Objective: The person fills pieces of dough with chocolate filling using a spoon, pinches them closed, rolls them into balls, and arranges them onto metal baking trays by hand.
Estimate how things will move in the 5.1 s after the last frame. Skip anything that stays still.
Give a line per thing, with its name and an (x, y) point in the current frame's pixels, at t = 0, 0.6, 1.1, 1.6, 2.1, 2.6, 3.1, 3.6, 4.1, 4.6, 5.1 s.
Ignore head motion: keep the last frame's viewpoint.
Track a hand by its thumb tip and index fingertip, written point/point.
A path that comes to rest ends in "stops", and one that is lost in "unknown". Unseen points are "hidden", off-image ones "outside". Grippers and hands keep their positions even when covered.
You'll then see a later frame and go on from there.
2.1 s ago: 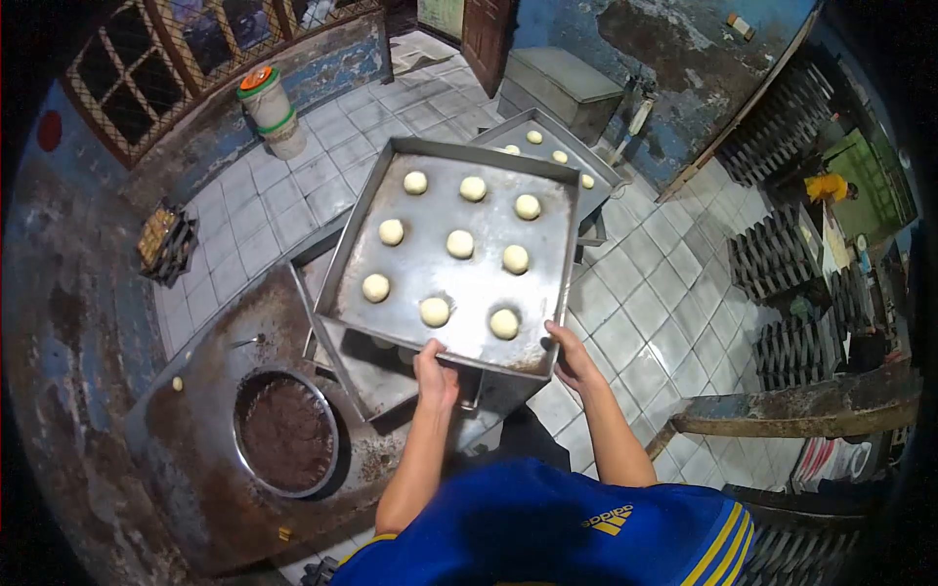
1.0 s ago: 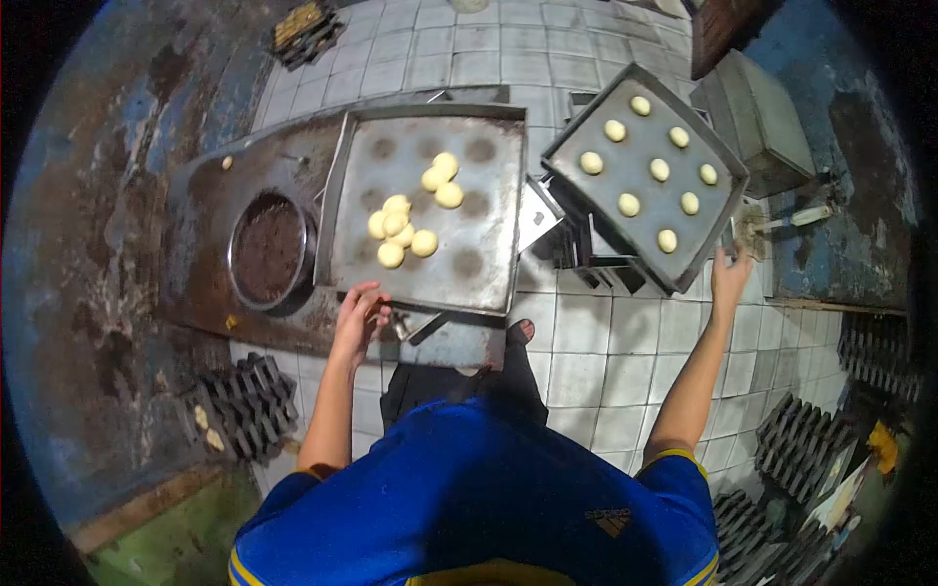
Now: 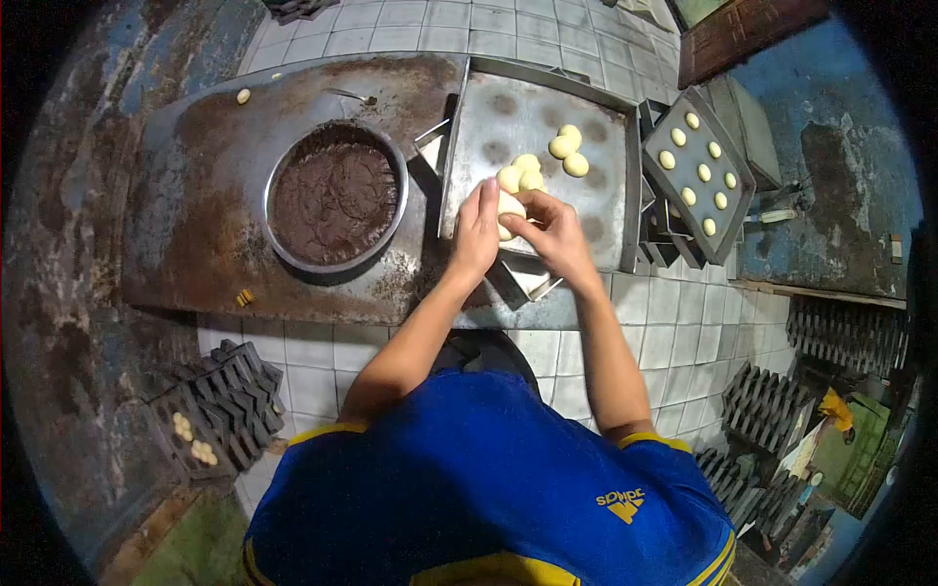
metal spoon: hidden (418, 337) (416, 295) (351, 239) (363, 239) (360, 251) (342, 252) (301, 249) (359, 269) (407, 284) (443, 295)
pale dough ball: (507, 211) (423, 253) (295, 266) (236, 251) (228, 256) (231, 255) (242, 256) (274, 259) (321, 270) (327, 305) (243, 319)
left hand: (489, 179)/(509, 194) (383, 219)/(404, 219) (317, 276)/(307, 245) (242, 251)/(235, 237) (231, 259)/(229, 250) (242, 260)/(234, 249) (256, 260)/(245, 249) (292, 265)/(282, 246) (346, 273)/(337, 262) (356, 321)/(349, 296) (274, 340)/(263, 299)
right hand: (507, 219)/(508, 204) (431, 212)/(413, 230) (422, 301)/(431, 289) (361, 242)/(351, 231) (365, 239)/(365, 237) (358, 245)/(355, 239) (343, 255)/(336, 243) (306, 257)/(290, 247) (391, 306)/(366, 281) (330, 347)/(318, 279) (247, 328)/(255, 298)

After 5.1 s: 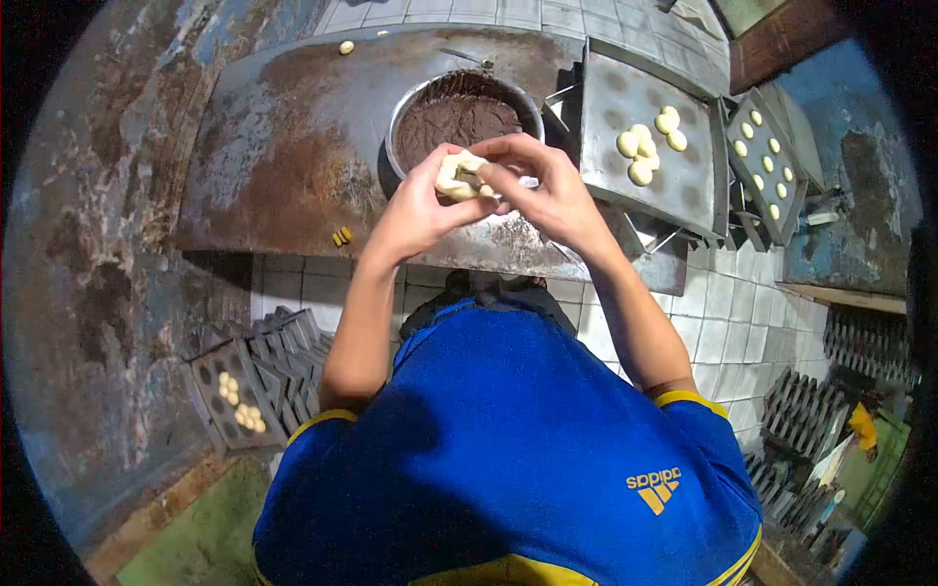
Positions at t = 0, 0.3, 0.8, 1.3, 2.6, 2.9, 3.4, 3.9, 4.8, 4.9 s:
pale dough ball: (462, 176) (448, 151) (434, 138) (465, 145) (740, 151) (718, 143) (703, 193) (692, 195) stops
pale dough ball: (677, 141) (677, 141) (677, 141) (677, 141) (677, 141) (677, 141) (677, 141) (678, 140) (614, 137) (599, 134)
left hand: (494, 207)/(479, 166) (462, 170)/(456, 142) (415, 138)/(433, 124) (461, 130)/(473, 125) (790, 156)/(786, 115) (744, 145)/(746, 114) (702, 179)/(697, 142) (640, 166)/(630, 136) (618, 77)/(628, 98) (599, 69)/(615, 92)
right hand: (479, 179)/(480, 158) (461, 154)/(464, 146) (423, 161)/(429, 125) (479, 129)/(480, 106) (767, 151)/(753, 129) (756, 170)/(749, 154) (713, 189)/(712, 176) (700, 148)/(701, 132) (634, 93)/(631, 100) (618, 82)/(611, 90)

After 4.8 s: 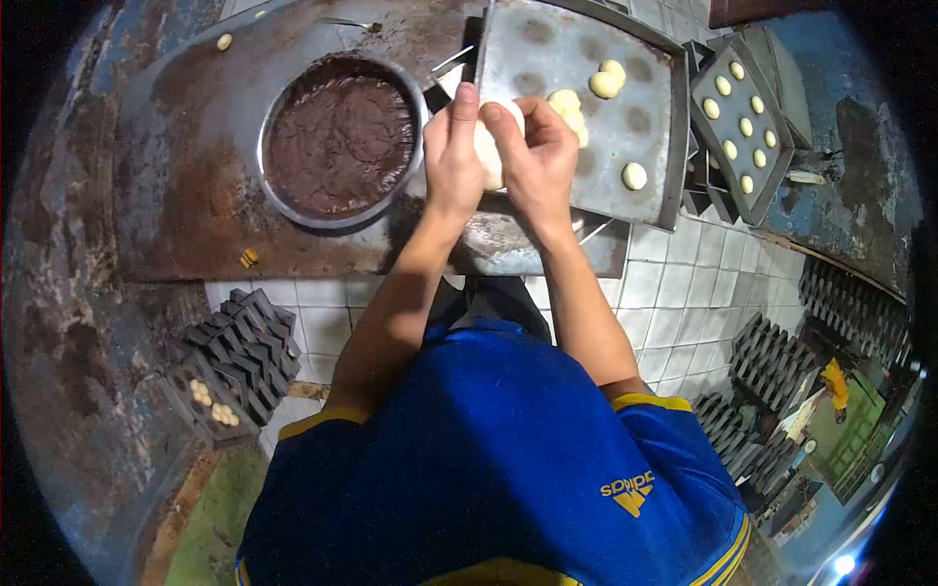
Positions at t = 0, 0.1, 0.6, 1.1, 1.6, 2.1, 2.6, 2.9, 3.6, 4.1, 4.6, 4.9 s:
metal spoon: hidden hidden hidden (378, 201) (371, 192) (297, 220) (299, 226) (440, 247) stops
pale dough ball: (495, 142) (466, 147) (373, 224) (263, 251) (263, 257) (280, 241) (285, 213) (298, 214) (303, 229) (322, 210) (423, 188) (493, 134)
left hand: (459, 89)/(492, 108) (407, 99)/(452, 119) (371, 250)/(363, 207) (268, 260)/(253, 248) (266, 268)/(252, 251) (276, 250)/(266, 235) (278, 227)/(271, 208) (294, 235)/(289, 214) (286, 272)/(288, 235) (269, 226)/(300, 216) (404, 188)/(420, 161) (519, 143)/(499, 109)
right hand: (491, 109)/(492, 116) (454, 103)/(451, 111) (406, 185)/(419, 198) (390, 213)/(377, 200) (369, 196)/(370, 192) (301, 222)/(288, 220) (322, 254)/(289, 237) (435, 257)/(440, 246) (273, 259)/(268, 233) (278, 263)/(267, 216) (400, 244)/(398, 177) (547, 156)/(522, 140)

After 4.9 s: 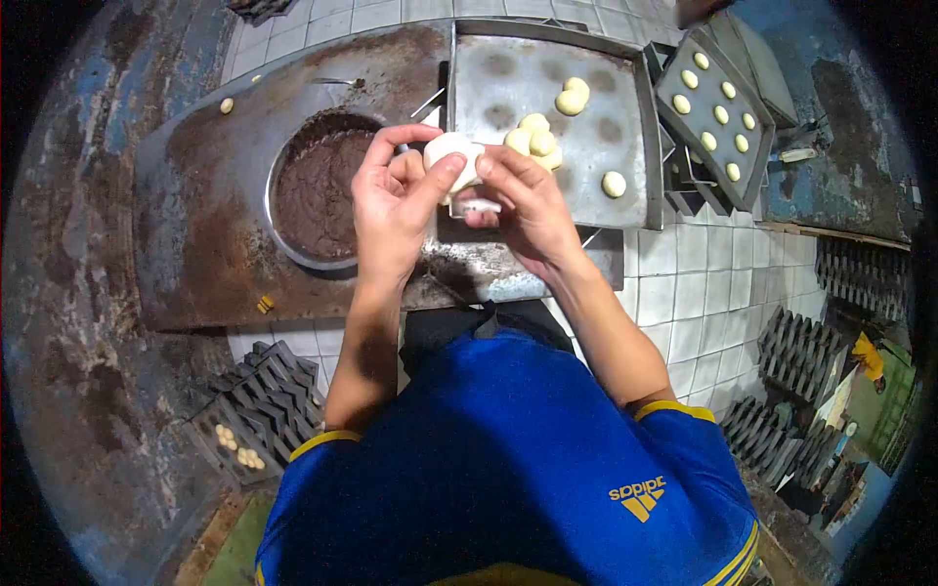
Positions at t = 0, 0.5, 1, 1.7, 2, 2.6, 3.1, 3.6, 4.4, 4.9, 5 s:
metal spoon: (437, 280) (437, 280) (437, 280) (437, 280) (437, 280) (437, 280) (437, 280) (427, 278) (375, 227) (376, 234) (368, 239)
pale dough ball: (451, 160) (521, 143) (627, 135) (612, 133) stops
pale dough ball: (577, 88) (577, 88) (577, 88) (573, 90) (574, 97) (570, 115) (410, 175) (357, 265) (280, 295) stops
left hand: (453, 157)/(436, 133) (613, 137)/(583, 93) (640, 138)/(635, 97) (602, 128)/(597, 107) (593, 119)/(590, 106) (557, 72)/(570, 100) (345, 138)/(366, 147) (352, 283)/(325, 253) (282, 301)/(269, 290) (283, 294)/(272, 285) (284, 292)/(274, 284)
right hand: (481, 163)/(464, 156) (596, 182)/(572, 165) (639, 130)/(639, 111) (596, 100)/(583, 78) (596, 100)/(580, 86) (574, 116)/(574, 103) (376, 115)/(377, 140) (414, 270)/(435, 267) (377, 228)/(380, 220) (380, 226)/(381, 221) (374, 227)/(371, 225)

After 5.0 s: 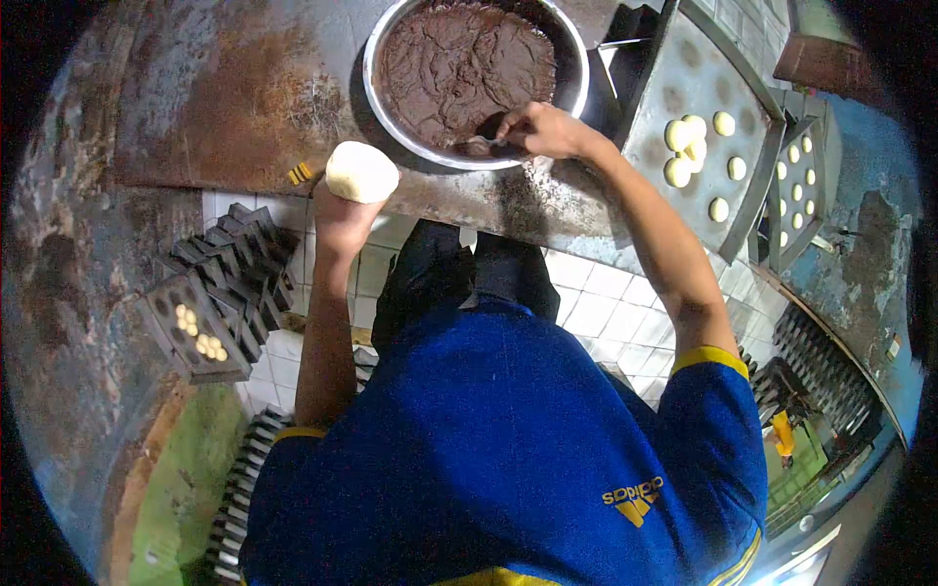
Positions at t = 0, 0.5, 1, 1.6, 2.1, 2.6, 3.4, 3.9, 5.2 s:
metal spoon: (488, 144) (466, 149) (437, 159) (509, 208) (535, 226) stops
pale dough ball: (362, 171) (378, 161) (412, 148) (482, 180) (526, 198) (532, 195) (526, 169) (571, 156) (764, 216)
left hand: (388, 180)/(372, 163) (398, 174)/(382, 154) (445, 165)/(429, 134) (494, 210)/(488, 184) (534, 237)/(543, 192) (516, 171)/(543, 147) (545, 156)/(539, 123) (566, 141)/(560, 114) (771, 217)/(793, 194)
right hand: (520, 140)/(509, 133) (499, 150)/(484, 149) (494, 212)/(459, 164) (508, 244)/(536, 179) (547, 211)/(551, 178) (548, 236)/(570, 172) (535, 235)/(590, 122) (631, 181)/(611, 144) (787, 272)/(793, 240)

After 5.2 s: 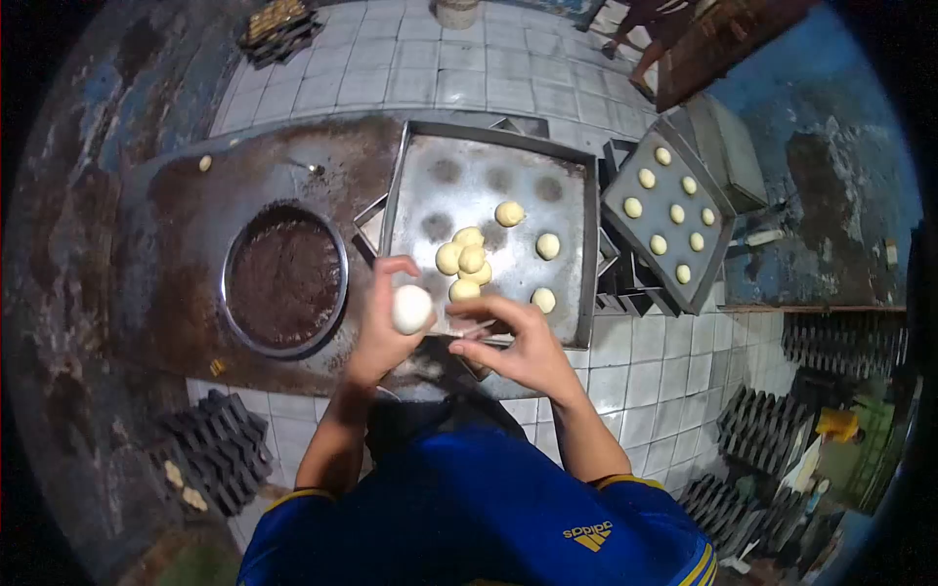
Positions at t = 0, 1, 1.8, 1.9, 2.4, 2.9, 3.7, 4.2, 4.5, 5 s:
metal spoon: (352, 387) (352, 387) (352, 387) (352, 387) (352, 387) (347, 375) (286, 326) (283, 335) (276, 332) (190, 355)
pale dough ball: (412, 309) (547, 188) stops
pale dough ball: (509, 214) (509, 214) (434, 265) (410, 270) (279, 315) (269, 345) (219, 362) (215, 366) (223, 367) (233, 350)
left hand: (431, 302)/(414, 267) (386, 318)/(356, 280) (402, 233)/(431, 251) (370, 237)/(398, 260) (203, 285)/(218, 298) (261, 355)/(251, 330) (216, 368)/(214, 354) (217, 373)/(209, 354) (226, 378)/(217, 357) (220, 363)/(215, 349)
right hand: (457, 351)/(455, 311) (542, 174)/(552, 163) (419, 283)/(427, 266) (382, 288)/(391, 270) (221, 294)/(228, 301) (363, 377)/(376, 366) (307, 329)/(308, 323) (309, 330)/(303, 321) (297, 335)/(295, 326) (228, 363)/(207, 351)

